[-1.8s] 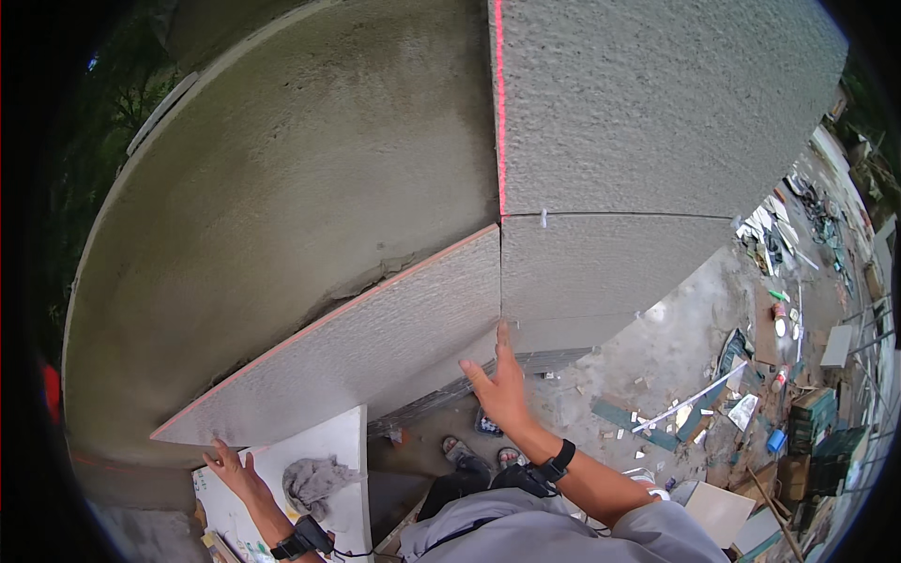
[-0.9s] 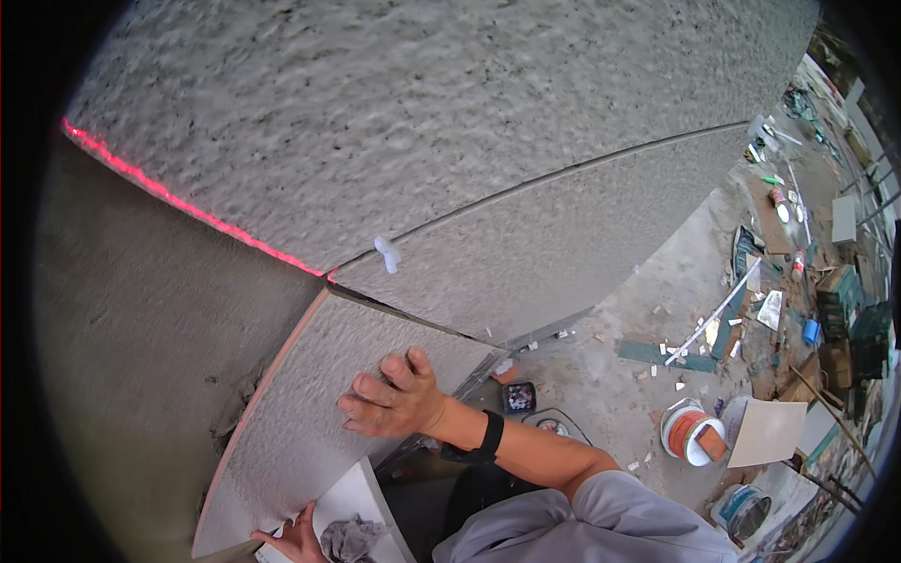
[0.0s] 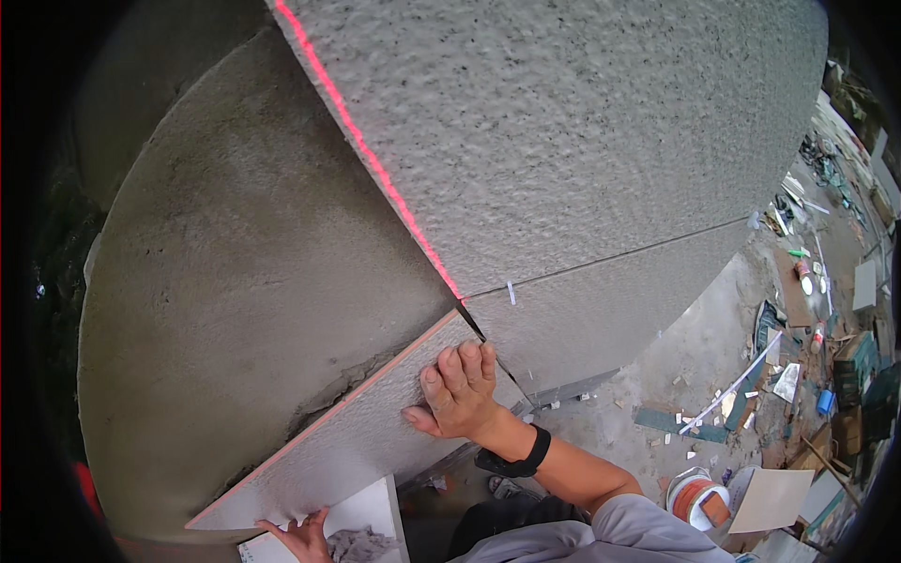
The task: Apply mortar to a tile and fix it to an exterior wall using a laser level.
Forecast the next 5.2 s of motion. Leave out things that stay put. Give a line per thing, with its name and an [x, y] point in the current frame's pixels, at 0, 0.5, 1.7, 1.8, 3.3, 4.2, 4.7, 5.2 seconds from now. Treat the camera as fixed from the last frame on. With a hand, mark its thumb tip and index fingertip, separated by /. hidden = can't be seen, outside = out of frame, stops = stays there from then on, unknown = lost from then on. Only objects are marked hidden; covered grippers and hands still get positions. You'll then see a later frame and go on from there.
large grey textured tile: [363, 439] [370, 439] [375, 443] [375, 442] [375, 447] [396, 450] [364, 439] [350, 429]
left hand: [275, 511]/[271, 512] [317, 523]/[268, 520] [261, 526]/[295, 511] [260, 526]/[296, 515] unknown

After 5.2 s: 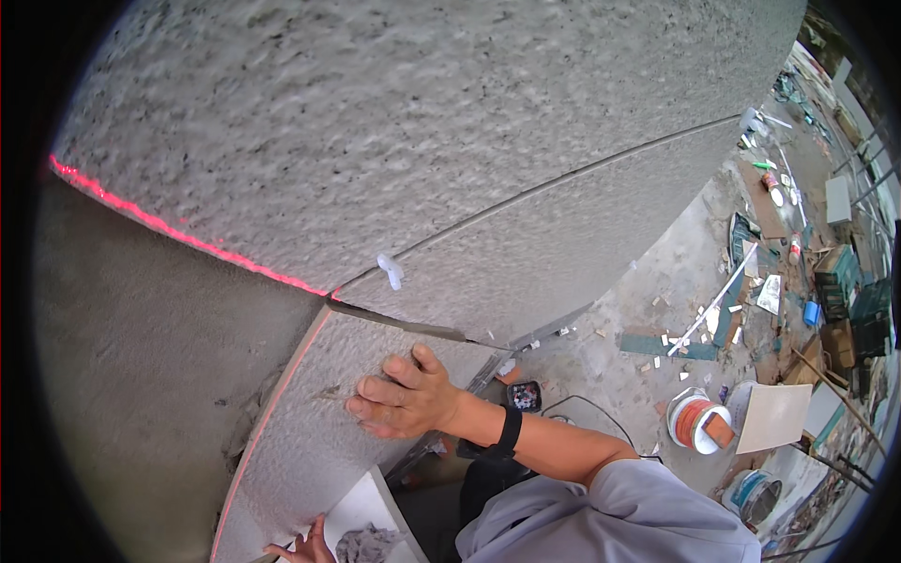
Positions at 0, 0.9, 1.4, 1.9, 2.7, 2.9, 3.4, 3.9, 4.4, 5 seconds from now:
large grey textured tile: [321, 429] [328, 428] [328, 402] stops
left hand: [295, 536]/[268, 529] [318, 529]/[267, 534] [284, 555]/[250, 549] outside/[236, 561] outside outside [544, 538]/[537, 525] [546, 520]/[532, 511] [537, 516]/[528, 513] [565, 514]/[558, 512]
right hand: [360, 415]/[340, 403] [368, 410]/[349, 383] [525, 455]/[506, 421] [513, 469]/[488, 443] [575, 485]/[585, 477] [593, 475]/[606, 469] [576, 420]/[573, 417] [534, 402]/[532, 400] stops

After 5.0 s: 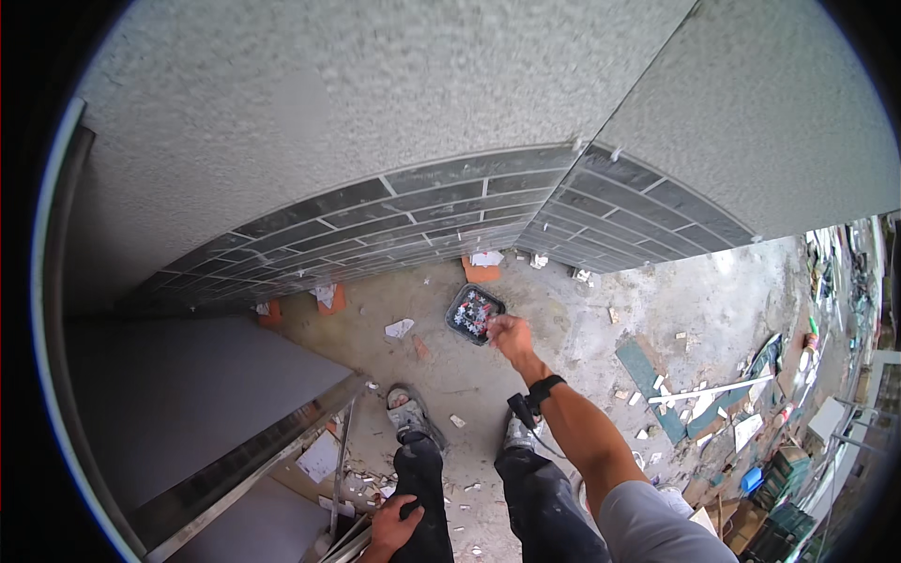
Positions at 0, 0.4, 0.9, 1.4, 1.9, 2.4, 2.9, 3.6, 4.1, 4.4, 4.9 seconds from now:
left hand: [419, 511]/[410, 500] outside/[497, 554] unknown
right hand: [494, 327]/[487, 328] [517, 548]/[505, 535] unknown

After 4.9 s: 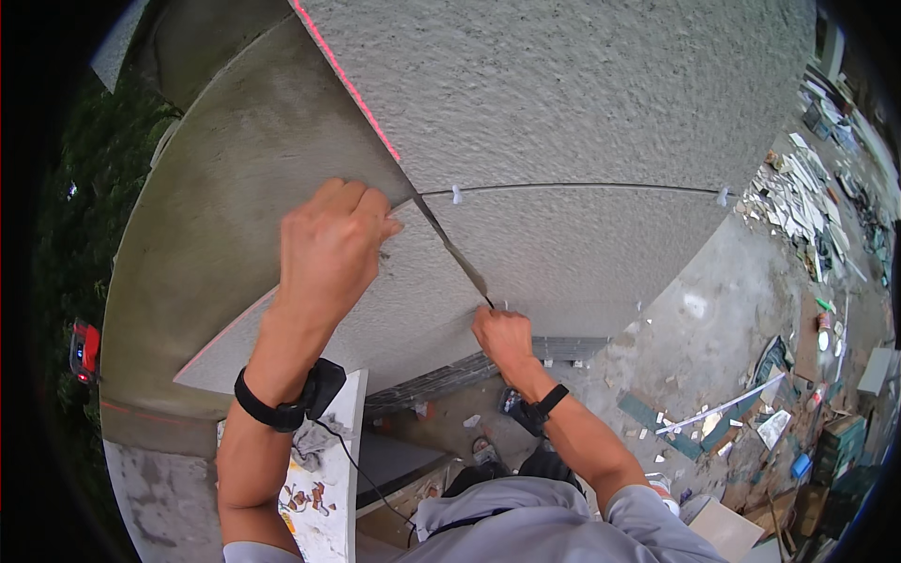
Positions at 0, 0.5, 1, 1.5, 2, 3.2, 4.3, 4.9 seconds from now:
large grey textured tile: [369, 307] [296, 339] [295, 341] [295, 340] [302, 337] [319, 327] [333, 308] [333, 308]
left hand: [392, 226]/[374, 220] [202, 368]/[189, 353] [214, 387]/[210, 384] [215, 381]/[213, 384] [213, 379]/[214, 382] [214, 377]/[216, 378] [226, 394]/[227, 388] [258, 465]/[265, 465]
right hand: [483, 319]/[489, 324] [451, 391]/[457, 389] [309, 396]/[311, 406] [315, 392]/[311, 402] [315, 394]/[311, 402] [315, 389]/[309, 397] [321, 399]/[322, 400] [428, 449]/[439, 450]

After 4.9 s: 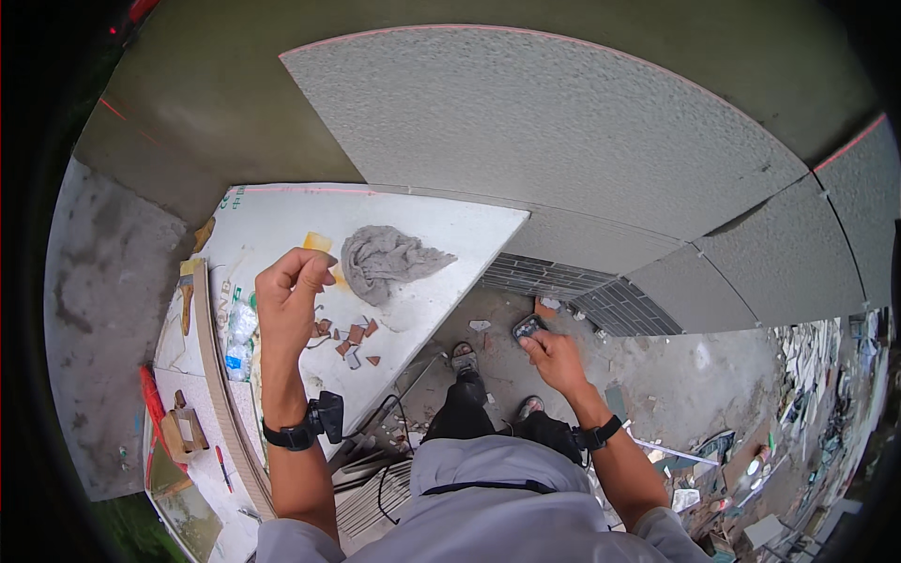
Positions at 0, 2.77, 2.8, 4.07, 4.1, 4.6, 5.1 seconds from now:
small red tile wedge: hidden hidden hidden [405, 248] [400, 245] [398, 201] [397, 204]
left hand: [325, 260]/[328, 264] [560, 435]/[557, 426] [559, 434]/[558, 425] [399, 260]/[399, 252] [395, 255]/[394, 248] [397, 204]/[392, 207] [395, 207]/[388, 206]
right hand: [528, 338]/[532, 345] [559, 443]/[572, 429] [560, 443]/[573, 431] [414, 248]/[417, 251] [410, 243]/[413, 245] [447, 297]/[452, 293] [454, 302]/[459, 296]

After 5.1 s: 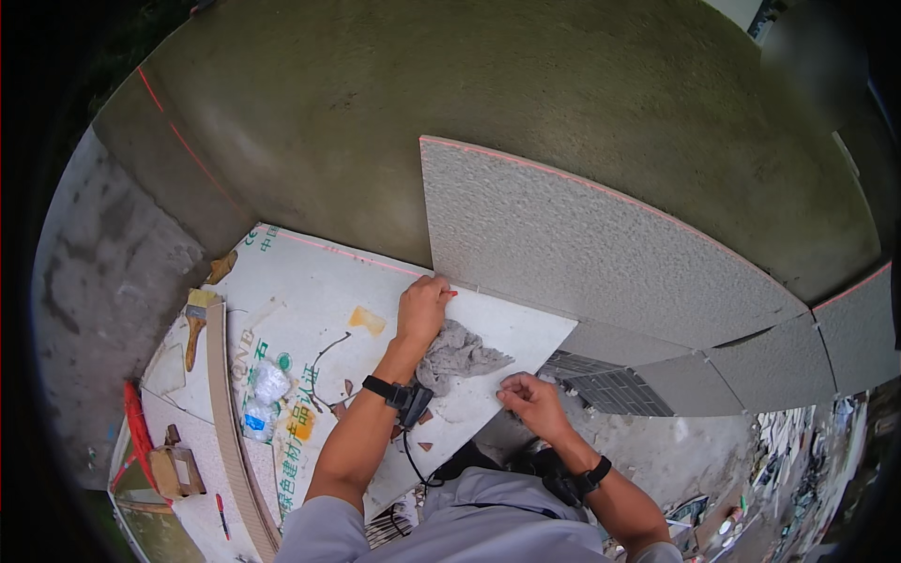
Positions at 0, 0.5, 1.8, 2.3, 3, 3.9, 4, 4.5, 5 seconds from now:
large grey textured tile: [598, 251] [598, 251] [598, 251] [598, 251] [598, 251] [618, 225] stops
right hand: [501, 395]/[504, 389] [502, 400]/[504, 394] [500, 401]/[502, 397] [494, 388]/[498, 382] [491, 385]/[494, 379] [444, 236]/[449, 234] stops

